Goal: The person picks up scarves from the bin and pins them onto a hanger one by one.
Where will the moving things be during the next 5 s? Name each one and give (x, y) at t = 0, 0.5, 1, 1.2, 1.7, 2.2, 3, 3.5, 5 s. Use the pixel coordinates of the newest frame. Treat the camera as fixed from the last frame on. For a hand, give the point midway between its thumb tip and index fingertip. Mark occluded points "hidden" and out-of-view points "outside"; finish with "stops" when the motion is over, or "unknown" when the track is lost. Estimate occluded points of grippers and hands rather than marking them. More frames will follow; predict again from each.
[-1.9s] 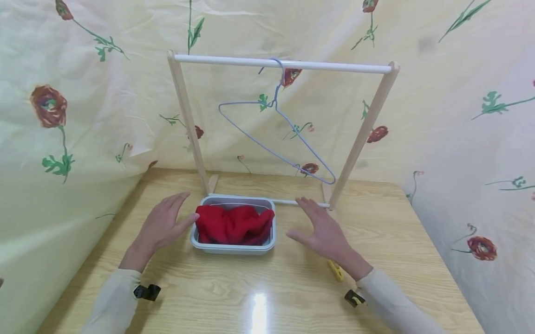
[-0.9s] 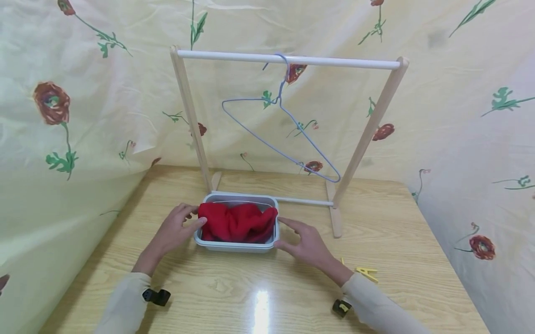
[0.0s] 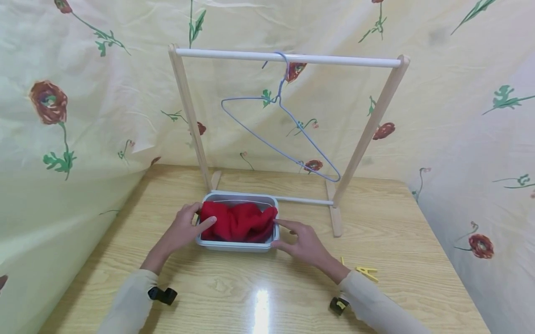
left hand: (221, 216) (225, 216) (227, 223) (226, 223) (228, 218) (231, 229) (235, 224) (232, 221) (224, 196)

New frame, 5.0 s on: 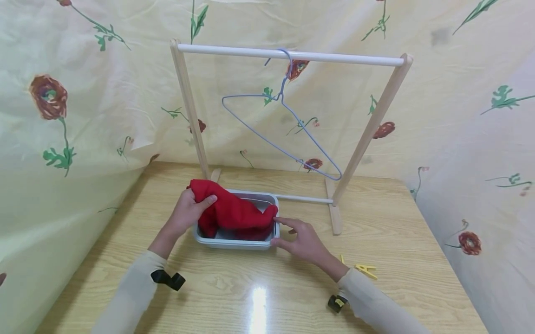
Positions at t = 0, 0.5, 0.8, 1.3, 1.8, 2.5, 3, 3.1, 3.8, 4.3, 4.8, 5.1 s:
red scarf: (232, 212) (229, 207) (229, 203) (229, 197) (226, 189) (223, 178) (222, 175) (222, 174) (220, 172) (220, 171) stops
left hand: (225, 194) (225, 183) (224, 178) (222, 166) (221, 153) (214, 135) (212, 132) (212, 131) stops
right hand: (281, 230) (281, 230) (281, 231) (281, 231) (282, 231) (283, 230) (286, 225) (288, 223) (302, 180) (314, 132) (311, 122) (306, 123)

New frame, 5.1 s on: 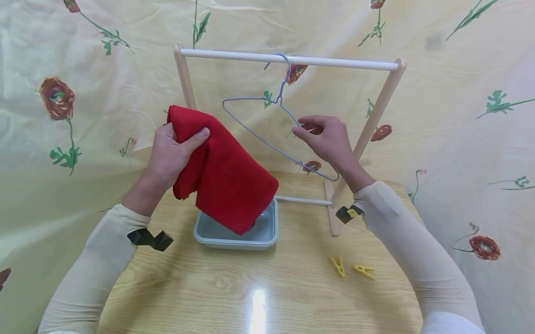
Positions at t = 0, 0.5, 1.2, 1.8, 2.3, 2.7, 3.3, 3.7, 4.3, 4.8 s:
red scarf: (223, 169) (222, 168) (221, 167) (223, 169) (224, 165) (226, 167) (232, 168) (244, 171) (260, 172) (269, 183)
blue wire hanger: (280, 121) (281, 122) (286, 103) (291, 116) (293, 128) (295, 148) (291, 158) (286, 165) (279, 167) (278, 164)
right hand: (304, 125) (306, 125) (316, 109) (324, 125) (329, 137) (331, 152) (325, 162) (318, 170) (310, 174) (309, 172)

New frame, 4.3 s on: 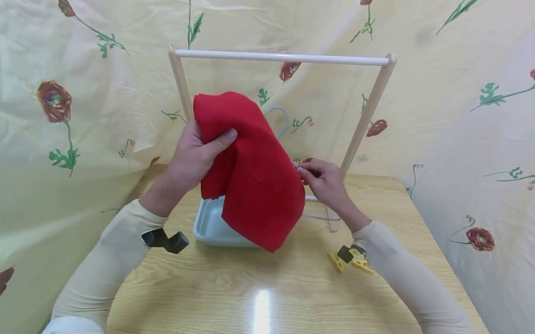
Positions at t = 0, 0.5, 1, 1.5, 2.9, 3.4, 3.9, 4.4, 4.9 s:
red scarf: (252, 168) (262, 179) (263, 183) (261, 184) (258, 184) (256, 187) (259, 194) stops
blue wire hanger: (273, 164) (271, 161) (273, 157) (275, 148) (270, 141) (264, 147) (265, 147) (266, 147) (266, 142)
left hand: (245, 126) (260, 143) (257, 149) (254, 154) (245, 143) (240, 148) (238, 147) (238, 156) (233, 153)
right hand: (304, 171) (304, 169) (306, 165) (308, 159) (307, 156) stops

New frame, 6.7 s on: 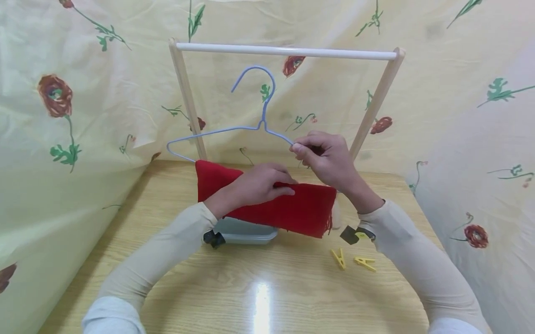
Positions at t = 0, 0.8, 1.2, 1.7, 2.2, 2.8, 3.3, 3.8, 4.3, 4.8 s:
red scarf: (266, 200) (263, 187) (259, 177) (257, 175) (257, 193) (257, 200) (255, 197) (253, 194) (251, 191) (250, 184)
blue wire hanger: (261, 144) (254, 150) (253, 152) (254, 152) (255, 146) (254, 142) (252, 142) (248, 149) stops
left hand: (304, 192) (290, 154) (277, 141) (273, 138) (286, 164) (292, 186) (308, 192) (296, 171) (291, 158) (288, 146)
right hand: (300, 151) (295, 157) (293, 160) (293, 162) (296, 153) (295, 149) (293, 149) (287, 156) stops

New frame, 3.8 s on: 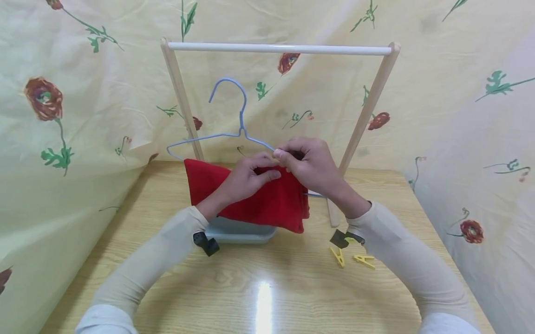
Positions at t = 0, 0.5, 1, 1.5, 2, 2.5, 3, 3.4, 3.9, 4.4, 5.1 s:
red scarf: (249, 194) (247, 191) (246, 184) (245, 174) (242, 181) (240, 191) (236, 200) (238, 202) (238, 201) (238, 197) (238, 205)
blue wire hanger: (242, 148) (243, 150) (239, 149) (236, 155) (234, 157) (240, 152) (242, 148) (243, 148) (242, 150) (239, 154) (238, 154)
left hand: (292, 170) (287, 157) (284, 144) (271, 127) (273, 134) (281, 157) (287, 184) (291, 197) (285, 193) (281, 168) (291, 193)
right hand: (283, 155) (283, 156) (282, 158) (278, 166) (278, 164) (284, 158) (287, 155) (288, 156) (285, 157) stops

